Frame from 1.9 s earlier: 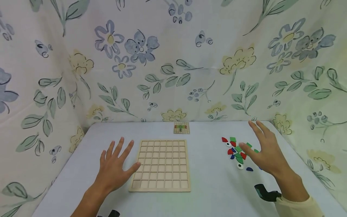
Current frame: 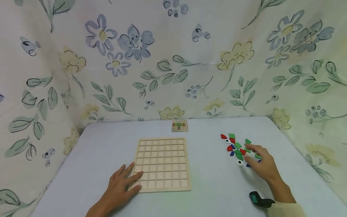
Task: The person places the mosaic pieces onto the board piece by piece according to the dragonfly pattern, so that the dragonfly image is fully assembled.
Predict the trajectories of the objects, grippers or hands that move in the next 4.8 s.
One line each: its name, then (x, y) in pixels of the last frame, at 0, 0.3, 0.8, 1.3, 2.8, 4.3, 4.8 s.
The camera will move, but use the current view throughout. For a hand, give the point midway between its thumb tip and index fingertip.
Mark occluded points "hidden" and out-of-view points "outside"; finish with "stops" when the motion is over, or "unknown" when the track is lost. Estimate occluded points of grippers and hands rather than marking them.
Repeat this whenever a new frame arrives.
white eye tile with black dot: (240, 163) (240, 163) (240, 162) (241, 158) (195, 139) (157, 140) (155, 143)
right hand: (245, 150) (242, 158) (239, 165) (239, 160) (191, 140) (154, 141) (153, 145)

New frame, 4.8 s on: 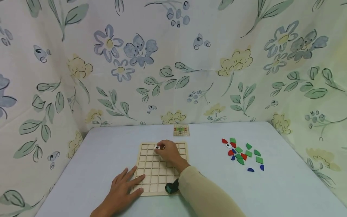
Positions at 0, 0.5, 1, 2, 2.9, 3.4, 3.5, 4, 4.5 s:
right hand: (155, 149) (155, 152) (154, 153) (161, 137) (208, 135) (227, 132) (227, 133) (228, 138) (228, 144)

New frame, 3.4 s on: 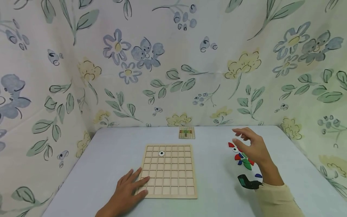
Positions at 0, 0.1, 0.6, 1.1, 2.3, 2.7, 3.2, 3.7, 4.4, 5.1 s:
white eye tile with black dot: (235, 149) (235, 149) (235, 149) (234, 149) (232, 152) (230, 145) (226, 140) (202, 137) (174, 140) (170, 145)
right hand: (234, 136) (234, 136) (235, 142) (235, 148) (232, 154) (229, 146) (224, 143) (199, 140) (171, 141) (167, 145)

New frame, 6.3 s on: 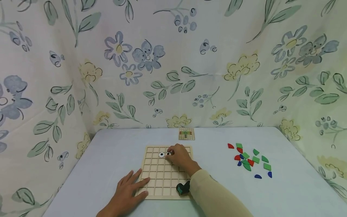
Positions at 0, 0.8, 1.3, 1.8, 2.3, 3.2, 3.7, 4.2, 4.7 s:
green quarter-circle tile: (256, 152) (256, 152) (256, 152) (256, 152) (256, 152) (256, 152) (256, 152) (256, 150) (252, 141)
right hand: (165, 156) (173, 144) (190, 142) (219, 141) (243, 136) (261, 147) (258, 152) (259, 152) (254, 143)

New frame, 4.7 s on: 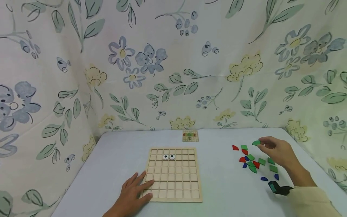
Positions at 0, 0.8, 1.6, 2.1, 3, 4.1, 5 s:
green quarter-circle tile: (256, 143) (227, 136) (189, 141) (174, 147) (165, 158) (165, 163) (166, 163)
right hand: (260, 145) (231, 138) (191, 142) (176, 148) (166, 159) (166, 162) (193, 149)

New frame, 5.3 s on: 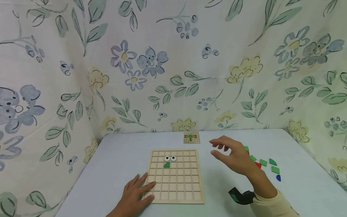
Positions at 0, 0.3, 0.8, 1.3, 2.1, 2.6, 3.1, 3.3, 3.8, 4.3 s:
green quarter-circle tile: (273, 162) (273, 162) (273, 162) (273, 162) (272, 161) (272, 160) (270, 147) (265, 143) (246, 140) (216, 147)
right hand: (211, 149) (229, 146) (260, 141) (271, 148) (272, 161) (272, 162) (267, 148) (262, 144) (243, 142) (213, 147)

